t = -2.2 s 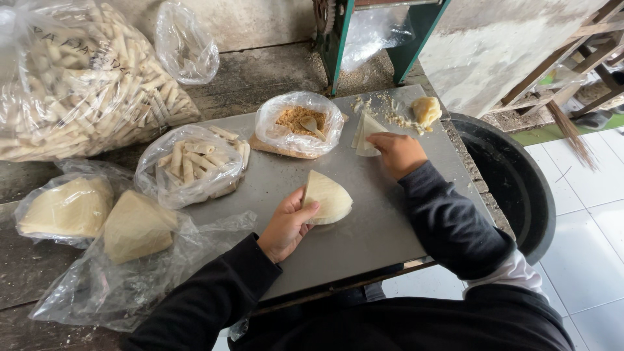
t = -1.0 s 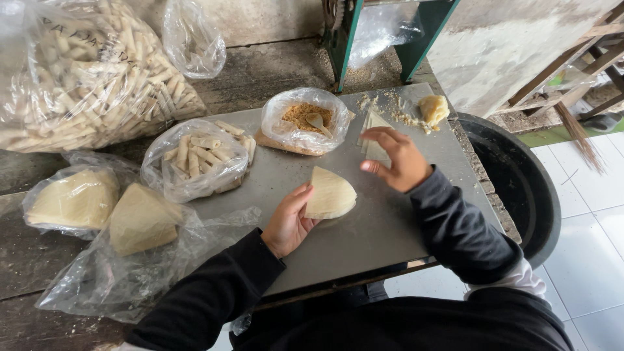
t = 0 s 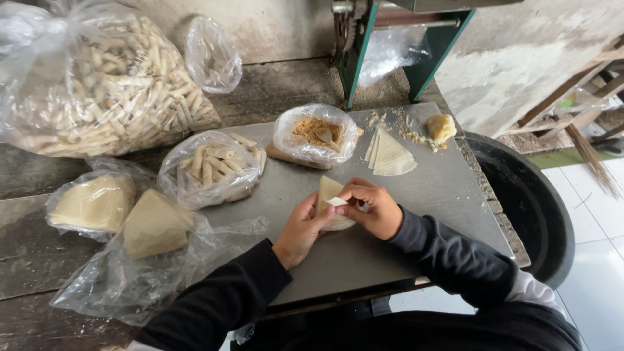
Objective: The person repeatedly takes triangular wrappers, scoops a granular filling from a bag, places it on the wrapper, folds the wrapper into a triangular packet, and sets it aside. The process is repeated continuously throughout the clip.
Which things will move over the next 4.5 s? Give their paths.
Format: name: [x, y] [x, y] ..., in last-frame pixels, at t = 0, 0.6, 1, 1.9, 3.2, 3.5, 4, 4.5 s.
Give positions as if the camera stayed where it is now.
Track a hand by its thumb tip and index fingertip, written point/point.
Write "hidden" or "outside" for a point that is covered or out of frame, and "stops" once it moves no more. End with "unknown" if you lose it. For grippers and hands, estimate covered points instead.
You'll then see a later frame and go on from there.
thin triangular wrapper: [334, 196] [376, 156] [398, 146] [394, 151] [397, 161] [397, 161] [397, 161] hidden
thin triangular wrapper: hidden hidden hidden hidden [333, 194] [333, 192] [407, 147] [396, 157]
right hand: [340, 212]/[338, 203] [393, 150]/[379, 142] [413, 140]/[407, 133] [399, 173]/[387, 159] [343, 203]/[342, 198] [341, 219]/[340, 206] [410, 144]/[404, 138] [393, 178]/[386, 169]

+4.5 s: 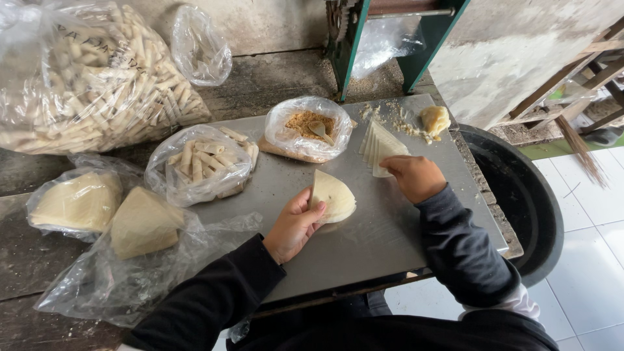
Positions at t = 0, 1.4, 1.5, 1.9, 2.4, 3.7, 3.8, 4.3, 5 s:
stack of triangular wrappers: [332, 199] [331, 202] [330, 202] [330, 206] [329, 207] [329, 221] [329, 221] [320, 198] [324, 197]
thin triangular wrapper: hidden [331, 197] [330, 197] [332, 199] [337, 200] [342, 193] [349, 182] [401, 146] [393, 153]
left hand: [323, 203]/[333, 185] [344, 228]/[344, 193] [345, 225]/[343, 193] [339, 220]/[327, 181] [330, 208]/[329, 193] [326, 212]/[315, 209] [323, 211]/[315, 207] [303, 191]/[310, 183] [307, 191]/[316, 182]
right hand: [387, 171]/[380, 163] [346, 210]/[341, 204] [342, 213]/[339, 207] [344, 208]/[342, 204] [347, 193]/[342, 188] [345, 193]/[340, 183] [352, 183]/[349, 176] [403, 149]/[400, 146] [383, 180]/[383, 169]

